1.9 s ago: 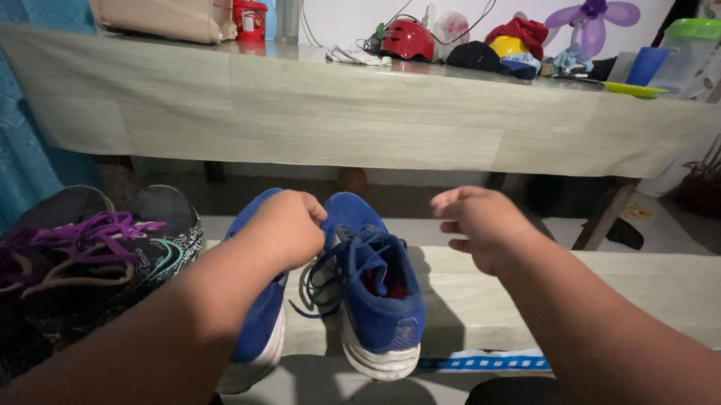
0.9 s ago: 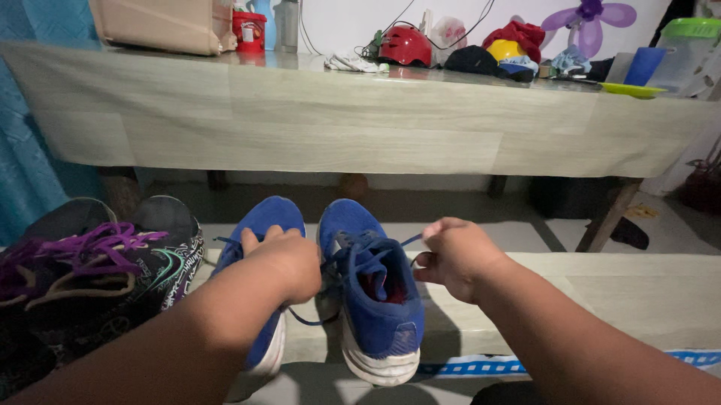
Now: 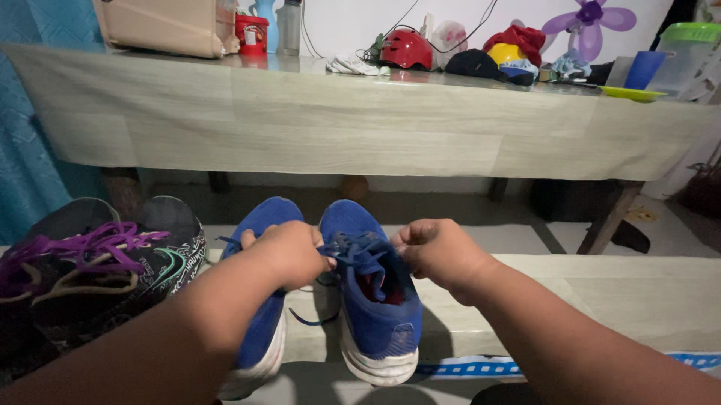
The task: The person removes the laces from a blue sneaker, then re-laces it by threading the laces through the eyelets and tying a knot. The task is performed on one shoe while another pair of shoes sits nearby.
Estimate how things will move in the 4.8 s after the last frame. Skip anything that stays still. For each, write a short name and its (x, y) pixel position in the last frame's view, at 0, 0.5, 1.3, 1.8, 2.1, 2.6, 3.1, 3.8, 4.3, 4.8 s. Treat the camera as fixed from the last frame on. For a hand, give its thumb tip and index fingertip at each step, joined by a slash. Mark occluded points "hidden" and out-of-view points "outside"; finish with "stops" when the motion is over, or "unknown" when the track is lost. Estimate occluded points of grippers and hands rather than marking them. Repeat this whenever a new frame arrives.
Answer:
dark blue shoelace: (354, 249) (359, 245) (366, 245) (374, 242) (373, 243) (362, 243) (380, 247) (381, 246) (377, 239) (374, 237)
left hand: (336, 266)/(321, 252) (313, 255)/(295, 255) (345, 245)/(342, 248) (371, 251)/(352, 256) (359, 249)/(345, 255) (337, 253)/(335, 260) (362, 257)/(358, 248) (370, 259)/(369, 247) (365, 232)/(358, 230) (365, 230)/(356, 225)
right hand: (395, 250)/(389, 248) (454, 219)/(455, 224) (402, 257)/(396, 261) (436, 233)/(423, 243) (424, 243)/(425, 232) (404, 258)/(402, 254) (406, 249)/(410, 246) (400, 264)/(408, 266) (388, 271)/(395, 243) (382, 246)/(379, 246)

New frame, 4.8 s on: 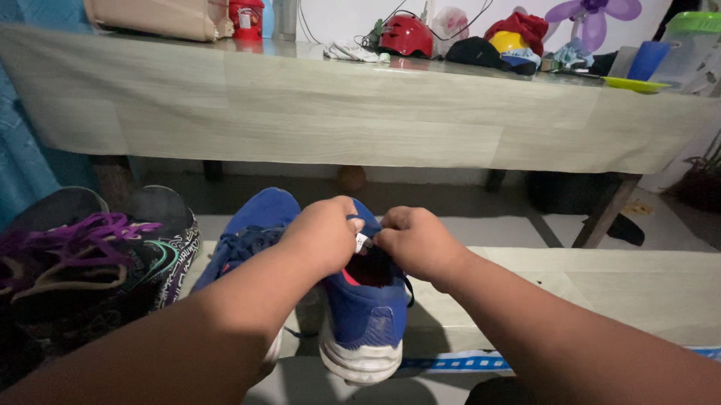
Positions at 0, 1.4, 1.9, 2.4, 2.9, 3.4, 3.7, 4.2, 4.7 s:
left hand: (361, 221)/(352, 216) (351, 248)/(357, 242) (350, 240)/(360, 236) (353, 242)/(361, 242) (352, 239)/(361, 241) (351, 236)/(362, 242) (353, 237)/(364, 244) (342, 247)/(357, 243) (343, 274)/(354, 247)
right hand: (377, 238)/(375, 238) (381, 304)/(363, 300) (380, 292)/(370, 285) (369, 290)/(366, 288) (373, 292)/(362, 287) (371, 292)/(362, 287) (375, 292)/(356, 289) (358, 294)/(355, 289) (359, 295)/(353, 292)

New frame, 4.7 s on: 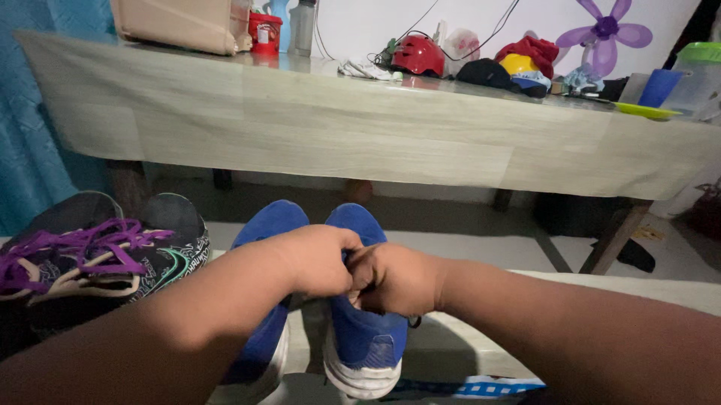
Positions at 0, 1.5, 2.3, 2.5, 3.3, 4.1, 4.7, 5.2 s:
left hand: (349, 287)/(361, 259) (348, 296)/(345, 290) (348, 311)/(355, 290) (345, 310)/(353, 279) (351, 310)/(358, 305) (335, 295)/(359, 311) (348, 297)/(342, 293) (357, 297)/(358, 291)
right hand: (364, 309)/(358, 306) (369, 295)/(369, 289) (371, 302)/(366, 298) (367, 301)/(367, 297) (376, 298)/(375, 296) (373, 295)/(372, 298) stops

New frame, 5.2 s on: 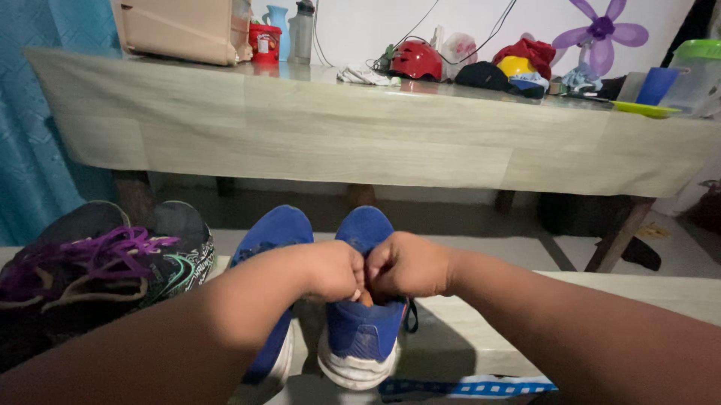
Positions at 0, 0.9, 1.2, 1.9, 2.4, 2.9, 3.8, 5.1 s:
left hand: (359, 299)/(360, 293) (353, 294)/(365, 304) (348, 302)/(352, 309) (361, 303)/(366, 303) (357, 305)/(365, 300) (366, 305)/(370, 304) (356, 302)/(365, 311) (362, 287)/(373, 275)
right hand: (378, 293)/(376, 295) (380, 278)/(369, 281) (373, 280)/(363, 278) (380, 267)/(370, 268) (387, 279)/(377, 264) (388, 278)/(393, 261) (390, 281)/(388, 268) (387, 286)/(377, 277)

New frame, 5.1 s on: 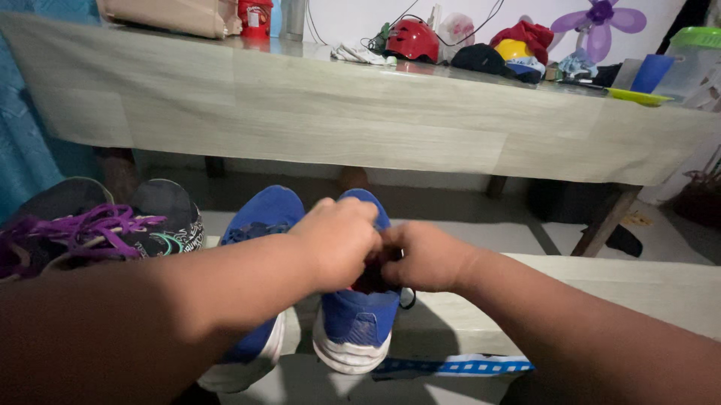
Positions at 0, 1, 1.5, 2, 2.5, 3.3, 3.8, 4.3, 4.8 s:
left hand: (359, 273)/(370, 261) (350, 275)/(353, 269) (351, 288)/(356, 270) (346, 291)/(359, 270) (349, 290)/(355, 271) (357, 279)/(353, 264) (354, 274)/(353, 264) stops
right hand: (384, 273)/(374, 264) (368, 296)/(373, 289) (369, 296)/(382, 293) (368, 303)/(377, 289) (376, 298)/(384, 292) (374, 295)/(381, 286) (380, 299)/(374, 282) (374, 302)/(367, 286) (374, 299)/(356, 276)

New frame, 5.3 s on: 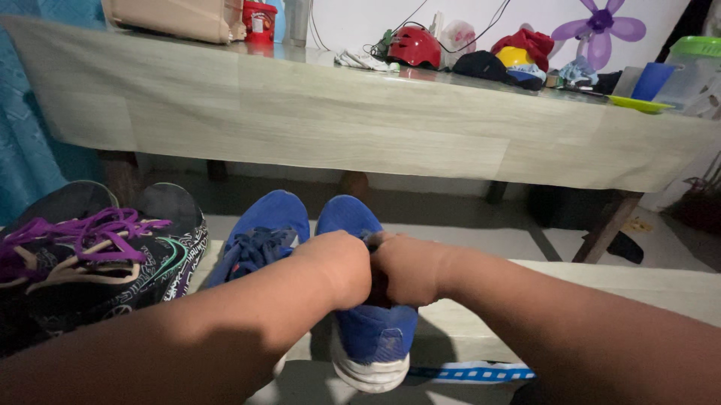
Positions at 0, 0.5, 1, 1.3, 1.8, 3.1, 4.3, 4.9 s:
left hand: (350, 281)/(351, 276) (350, 286)/(351, 285) (358, 281)/(350, 278) (357, 275)/(364, 268) (355, 252)/(366, 248) (359, 259)/(368, 256) (359, 266)/(369, 249) (361, 264)/(369, 255)
right hand: (379, 298)/(362, 283) (393, 290)/(371, 285) (392, 298)/(387, 296) (391, 273)/(386, 268) (379, 267)/(372, 260) (370, 296)/(363, 296) (364, 283)/(382, 258) (375, 269)/(372, 265)

